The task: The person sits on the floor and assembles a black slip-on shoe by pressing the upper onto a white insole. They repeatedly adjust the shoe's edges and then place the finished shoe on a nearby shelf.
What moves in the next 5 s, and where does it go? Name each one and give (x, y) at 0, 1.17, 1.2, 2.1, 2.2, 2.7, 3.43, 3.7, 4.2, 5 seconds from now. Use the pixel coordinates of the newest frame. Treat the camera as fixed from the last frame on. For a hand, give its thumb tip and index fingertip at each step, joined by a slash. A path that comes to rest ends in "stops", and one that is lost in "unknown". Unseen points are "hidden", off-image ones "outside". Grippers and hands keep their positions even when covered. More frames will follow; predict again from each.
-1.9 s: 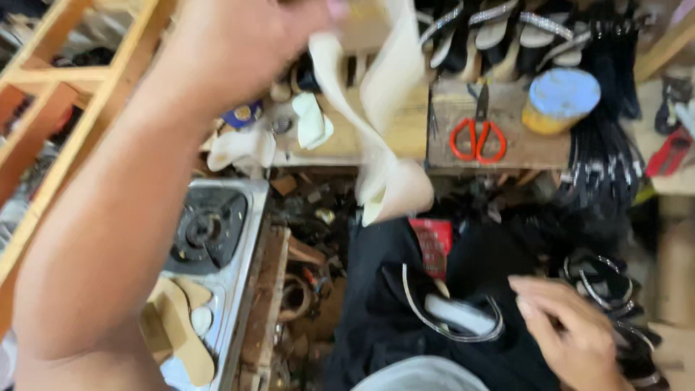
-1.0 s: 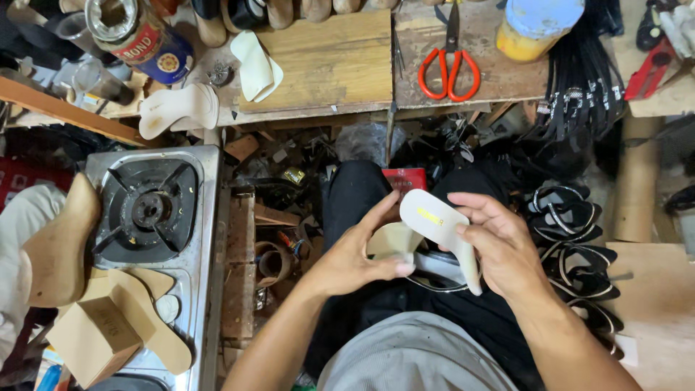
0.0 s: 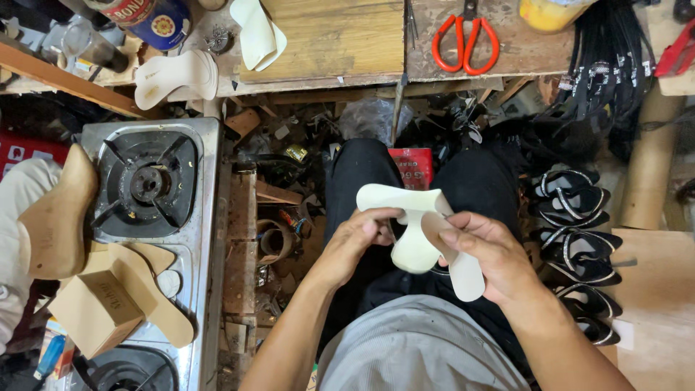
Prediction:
cream insole with gold logo: (454, 252) (424, 251) (425, 251) (460, 254) (469, 265) (481, 273) (511, 227) (517, 232) (510, 259) (517, 261)
stuck-together pale white insoles: (400, 212) (415, 197) (414, 197) (397, 192) (389, 171) (350, 50) stops
black pointed shoe with rhinestone strap: (440, 274) (440, 274) (440, 274) (440, 274) (440, 274) (440, 274) (440, 274) (441, 227) (426, 243) (441, 221)
left hand: (377, 226)/(398, 217) (376, 189)/(414, 192) (369, 186)/(415, 191) (389, 175)/(394, 169) (374, 145)/(379, 140) outside (401, 195)/(397, 178) (480, 256)/(485, 222) (460, 312)/(468, 299) (386, 202)/(389, 189)
right hand: (450, 234)/(441, 229) (445, 245)/(445, 235) (438, 243)/(437, 234) (452, 246)/(448, 238) (473, 247)/(466, 238) (486, 259)/(481, 246) (522, 224)/(524, 209) (529, 234)/(538, 215) (500, 254)/(518, 240) (504, 255)/(518, 244)

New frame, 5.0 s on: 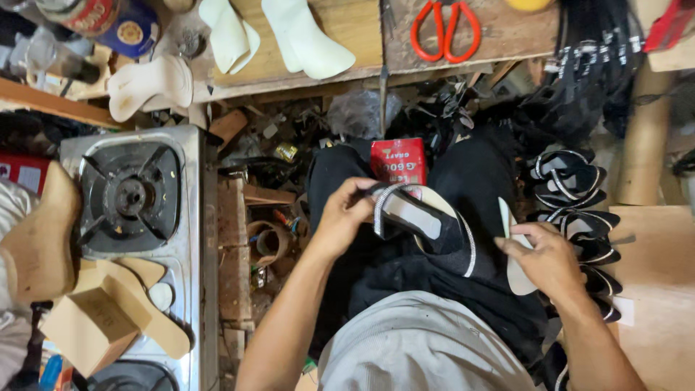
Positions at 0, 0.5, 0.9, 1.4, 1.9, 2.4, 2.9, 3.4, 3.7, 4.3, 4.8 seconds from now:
cream insole with gold logo: (514, 248) (474, 259) (454, 270) (454, 262) (456, 262) (456, 261) (454, 263) (452, 263) (448, 263) (424, 270) (413, 268)
black pointed shoe with rhinestone strap: (426, 223) (426, 238) (437, 240) (436, 247) (434, 247) (433, 247) (431, 247) (430, 249) (427, 249) (421, 255) (420, 256)
left hand: (376, 198)/(379, 185) (376, 205)/(392, 196) (385, 207)/(407, 200) (395, 213)/(416, 206) (396, 213)/(417, 206) (400, 215)/(419, 206) (390, 211)/(417, 208) (412, 228)/(417, 210) (408, 228)/(414, 212) (380, 240)/(382, 234) (376, 246)/(381, 238)
right hand: (501, 243)/(514, 231) (475, 262)/(473, 249) (460, 255)/(457, 248) (464, 248)/(462, 240) (464, 248)/(462, 240) (463, 247)/(462, 239) (465, 248)/(464, 242) (461, 248)/(459, 242) (457, 249)/(457, 244) (447, 269)/(443, 260) (437, 271)/(429, 257)

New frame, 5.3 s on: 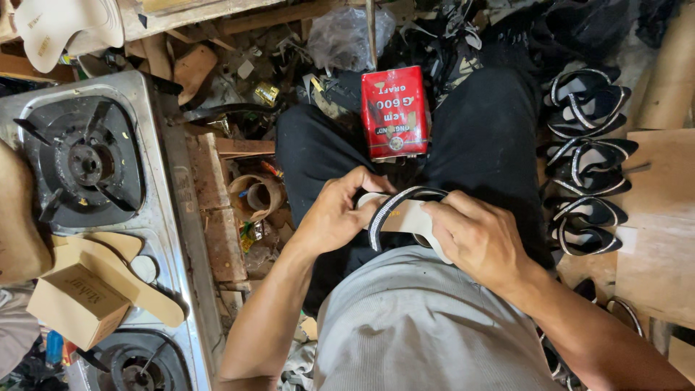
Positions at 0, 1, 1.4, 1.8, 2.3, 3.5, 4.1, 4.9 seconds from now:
cream insole with gold logo: (410, 217) (391, 148) (386, 142) (390, 144) (398, 157) (417, 206) (420, 208) (422, 218)
black pointed shoe with rhinestone strap: (415, 217) (405, 128) (386, 113) (386, 118) (392, 127) (415, 178) (418, 178) (422, 184)
left hand: (381, 200)/(384, 193) (376, 185)/(382, 176) (385, 184)/(387, 170) (397, 191)/(391, 172) (401, 200)/(396, 177) (408, 207)/(412, 200) (412, 204)/(403, 186) (408, 189)/(399, 174)
right hand: (435, 218)/(427, 206) (468, 188)/(474, 170) (431, 215)/(422, 179) (413, 208)/(412, 175) (441, 211)/(420, 181) (421, 212)/(423, 216) (431, 211)/(420, 213) (428, 196)/(419, 202)

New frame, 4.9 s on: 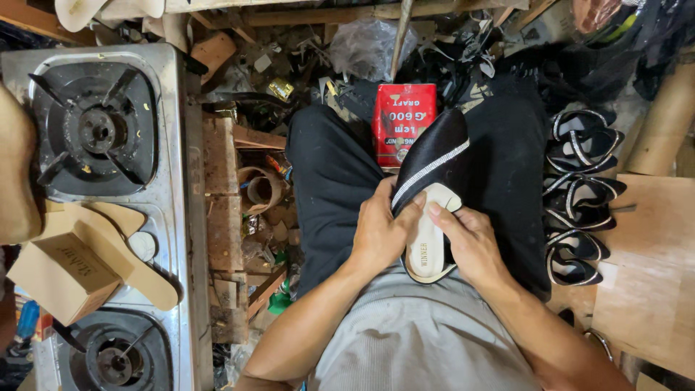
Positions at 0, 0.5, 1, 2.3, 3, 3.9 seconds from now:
cream insole with gold logo: (429, 228) (432, 231) (430, 225) (409, 208) (407, 196) (399, 215)
black pointed shoe with rhinestone strap: (432, 195) (437, 198) (434, 192) (402, 189) (392, 189) (391, 196)
left hand: (422, 198)/(412, 182) (421, 201)/(412, 183) (415, 194)/(400, 156) (367, 114)/(404, 114) (378, 129)/(397, 117) (372, 138)/(389, 123)
right hand: (436, 208)/(425, 213) (447, 191)/(443, 187) (448, 181)/(447, 180) (424, 185)/(424, 153) (378, 250)/(379, 199) (386, 230)/(407, 181)

